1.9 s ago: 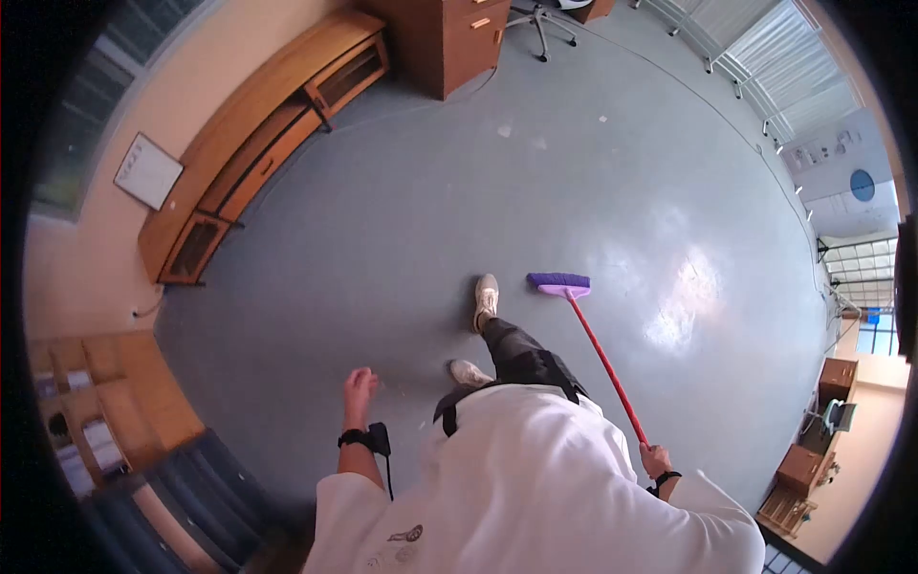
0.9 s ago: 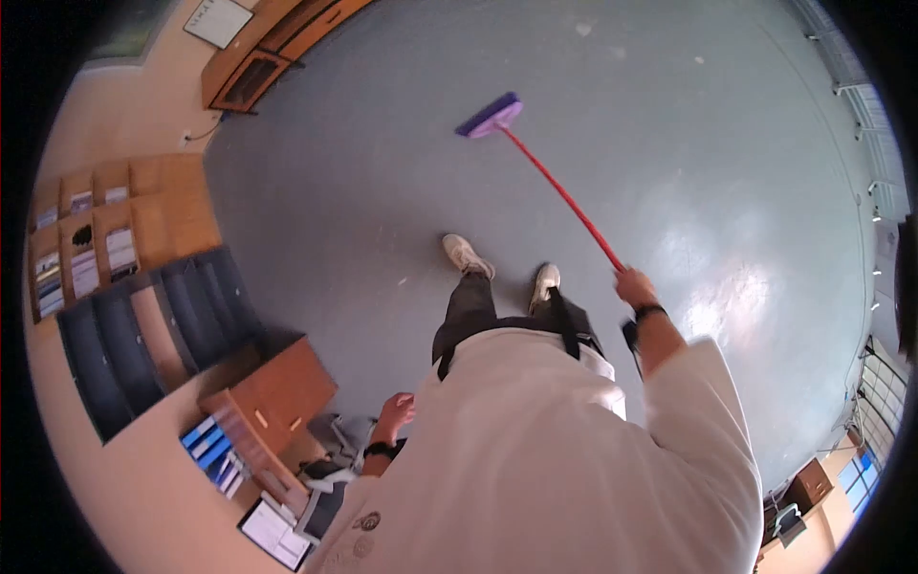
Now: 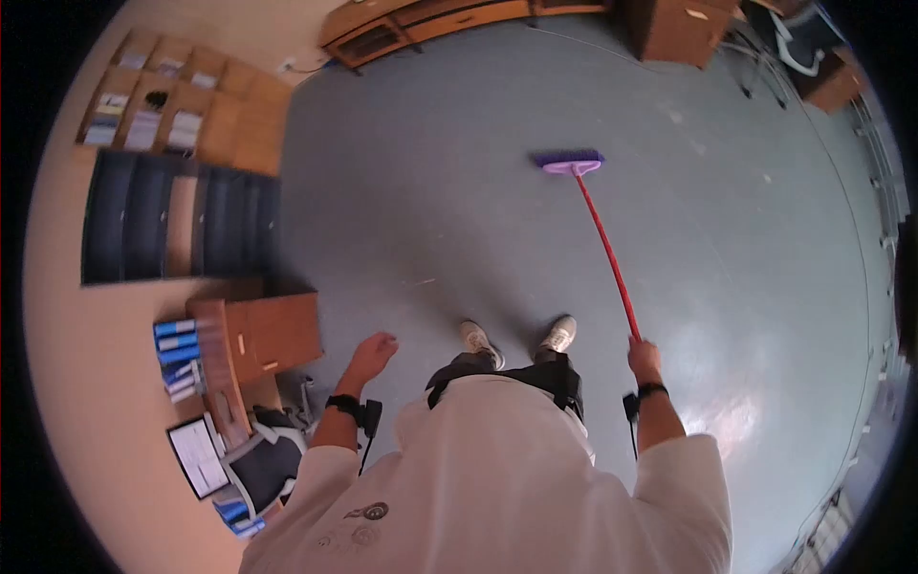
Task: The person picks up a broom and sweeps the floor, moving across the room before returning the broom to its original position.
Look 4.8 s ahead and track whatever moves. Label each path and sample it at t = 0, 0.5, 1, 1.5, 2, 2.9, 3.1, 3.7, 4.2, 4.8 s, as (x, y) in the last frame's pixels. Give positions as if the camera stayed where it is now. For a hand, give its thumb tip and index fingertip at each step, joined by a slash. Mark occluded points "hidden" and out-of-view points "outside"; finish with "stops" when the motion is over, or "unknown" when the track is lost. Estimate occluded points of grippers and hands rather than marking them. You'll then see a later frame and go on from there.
purple broom with red handle: (604, 238) (424, 244) (519, 352) (467, 325) (459, 332) (639, 338) (586, 250) (678, 298) (711, 273) (703, 152)
left hand: (395, 346)/(394, 341) (358, 436)/(361, 435) (339, 365)/(344, 366) (348, 372)/(354, 373) (359, 423)/(362, 421) (419, 381)/(421, 381) (402, 393)/(404, 394) (463, 264)/(464, 265) (482, 287)/(482, 291) (492, 343)/(490, 343)
right hand: (631, 341)/(635, 349) (456, 293)/(468, 296) (567, 459)/(584, 469) (533, 422)/(546, 425) (520, 366)/(525, 363) (662, 447)/(663, 457) (612, 340)/(612, 345) (683, 403)/(683, 415) (715, 378)/(709, 397) (716, 214)/(715, 214)

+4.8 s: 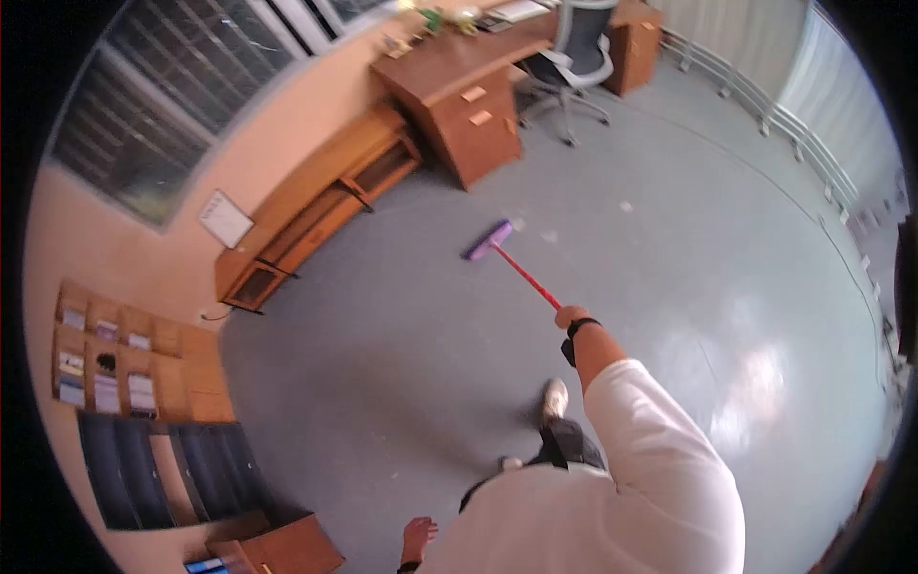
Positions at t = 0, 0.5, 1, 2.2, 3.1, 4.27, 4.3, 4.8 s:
purple broom with red handle: (522, 273) (618, 485) (617, 493) outside outside outside outside outside
left hand: (429, 521)/(430, 520) (423, 517)/(425, 515) (439, 547)/(441, 543) outside outside outside outside outside
right hand: (561, 317)/(563, 315) outside (646, 569)/outside outside outside outside outside outside

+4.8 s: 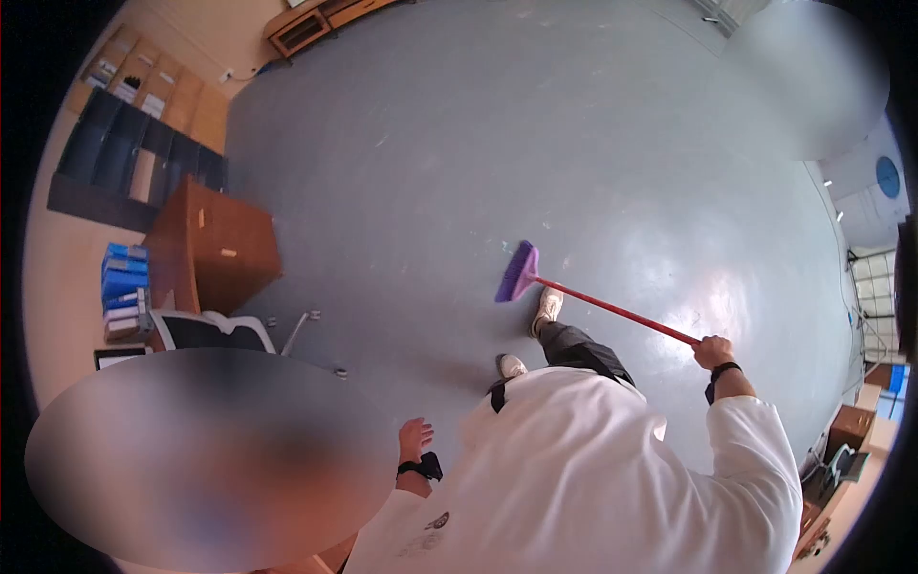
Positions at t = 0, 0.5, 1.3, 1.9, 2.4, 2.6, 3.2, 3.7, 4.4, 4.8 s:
purple broom with red handle: (604, 304) (544, 310) (699, 260) (694, 223) (682, 335) (665, 393) (622, 313) (631, 397) (649, 497) (611, 427)
left hand: (420, 418)/(423, 418) (434, 416)/(437, 415) (503, 454)/(501, 445) (536, 408)/(523, 409) (524, 387)/(520, 388) (507, 366)/(502, 363) (438, 464)/(438, 463) (458, 501)/(459, 499) (520, 517)/(516, 512) (475, 567)/(474, 564)
right hand: (692, 344)/(703, 347) (647, 325)/(650, 326) (760, 271)/(763, 272) (732, 266)/(730, 270) (691, 422)/(692, 428) (677, 479)/(674, 490) (653, 377)/(658, 391) (651, 469)/(653, 470) (648, 556)/(650, 560) (632, 470)/(637, 477)

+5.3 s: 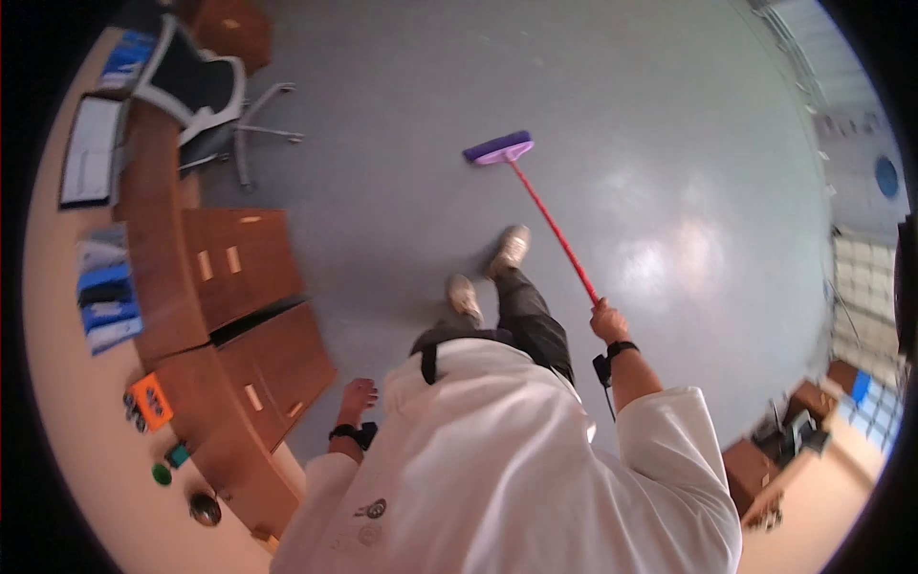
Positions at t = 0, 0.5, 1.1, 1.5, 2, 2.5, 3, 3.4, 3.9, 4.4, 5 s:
purple broom with red handle: (548, 217) (612, 350) (615, 275) (611, 400) (650, 313) (637, 321) (563, 457) (569, 409) (560, 370) (576, 482) (580, 417)
left hand: (370, 380)/(373, 381) (398, 289)/(399, 286) (414, 417)/(413, 416) (481, 382)/(475, 376) (466, 409)/(462, 404) (445, 425)/(442, 418) (415, 399)/(416, 394) (377, 439)/(379, 436) (382, 499)/(383, 496) (458, 487)/(456, 481) (409, 518)/(409, 515)
right hand: (595, 308)/(603, 307) (641, 438)/(646, 443) (619, 350)/(619, 349) (595, 479)/(597, 483) (629, 398)/(622, 406) (614, 389)/(611, 391) (531, 523)/(529, 529) (560, 484)/(560, 492) (574, 424)/(578, 424) (566, 543)/(567, 546) (580, 468)/(582, 469)

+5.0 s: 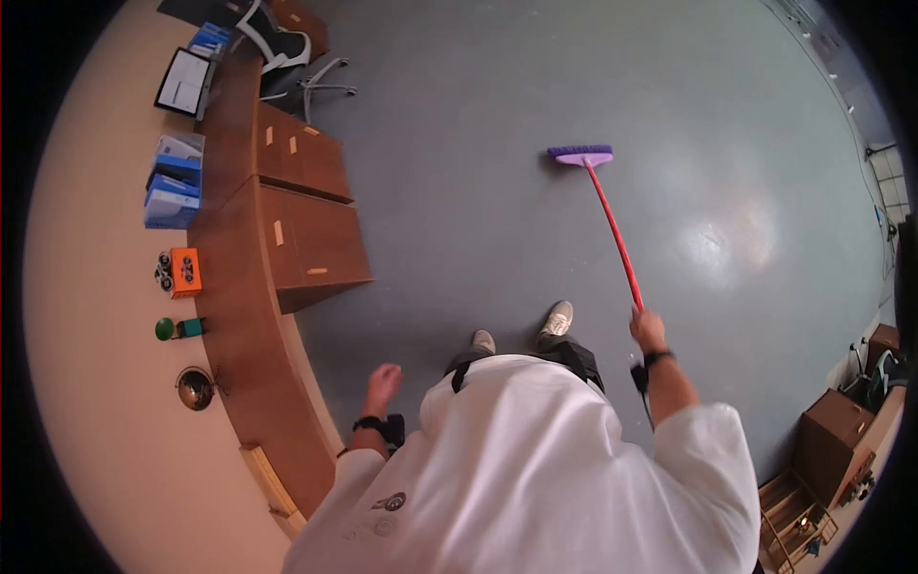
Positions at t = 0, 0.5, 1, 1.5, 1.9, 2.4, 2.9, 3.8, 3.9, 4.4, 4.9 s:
purple broom with red handle: (614, 228) (462, 247) (591, 385) (651, 356) (652, 325) (607, 460) (570, 516) (566, 526) (567, 545) (570, 566) (654, 525)
left hand: (400, 369)/(402, 369) (390, 437)/(396, 437) (366, 353)/(371, 352) (401, 400)/(402, 399) (416, 434)/(415, 430) (461, 390)/(460, 386) (434, 393)/(434, 390) (443, 471)/(441, 463) (449, 476)/(447, 469) (535, 509)/(536, 500) (551, 468)/(546, 460)
right hand: (633, 312)/(637, 321) (507, 299)/(517, 300) (621, 476)/(632, 483) (651, 455)/(655, 466) (640, 384)/(636, 389) (569, 531)/(565, 535) outside (556, 561)/(555, 561) outside outside (617, 546)/(615, 542)

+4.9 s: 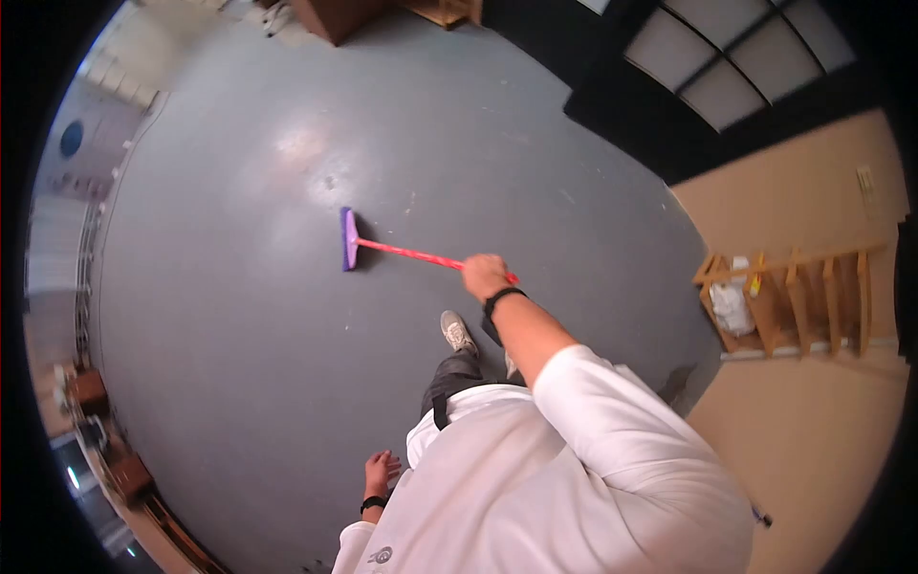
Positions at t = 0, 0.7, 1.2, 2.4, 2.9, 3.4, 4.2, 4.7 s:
purple broom with red handle: (412, 254) (657, 328) (700, 324) (753, 375) (716, 365) (649, 378) (749, 391) (715, 394)
left hand: (387, 450)/(390, 450) (421, 360)/(420, 361) (515, 354)/(508, 352) (566, 281)/(556, 280) (609, 213)/(601, 214) (670, 201)/(661, 200) (674, 256)/(667, 254) (713, 243)/(704, 241)
right hand: (476, 274)/(477, 276) (704, 393)/(708, 397) (743, 365)/(746, 370) (774, 410)/(776, 413) (713, 440)/(713, 442) (612, 431)/(598, 440) (739, 445)/(728, 459) (700, 447)/(692, 459)

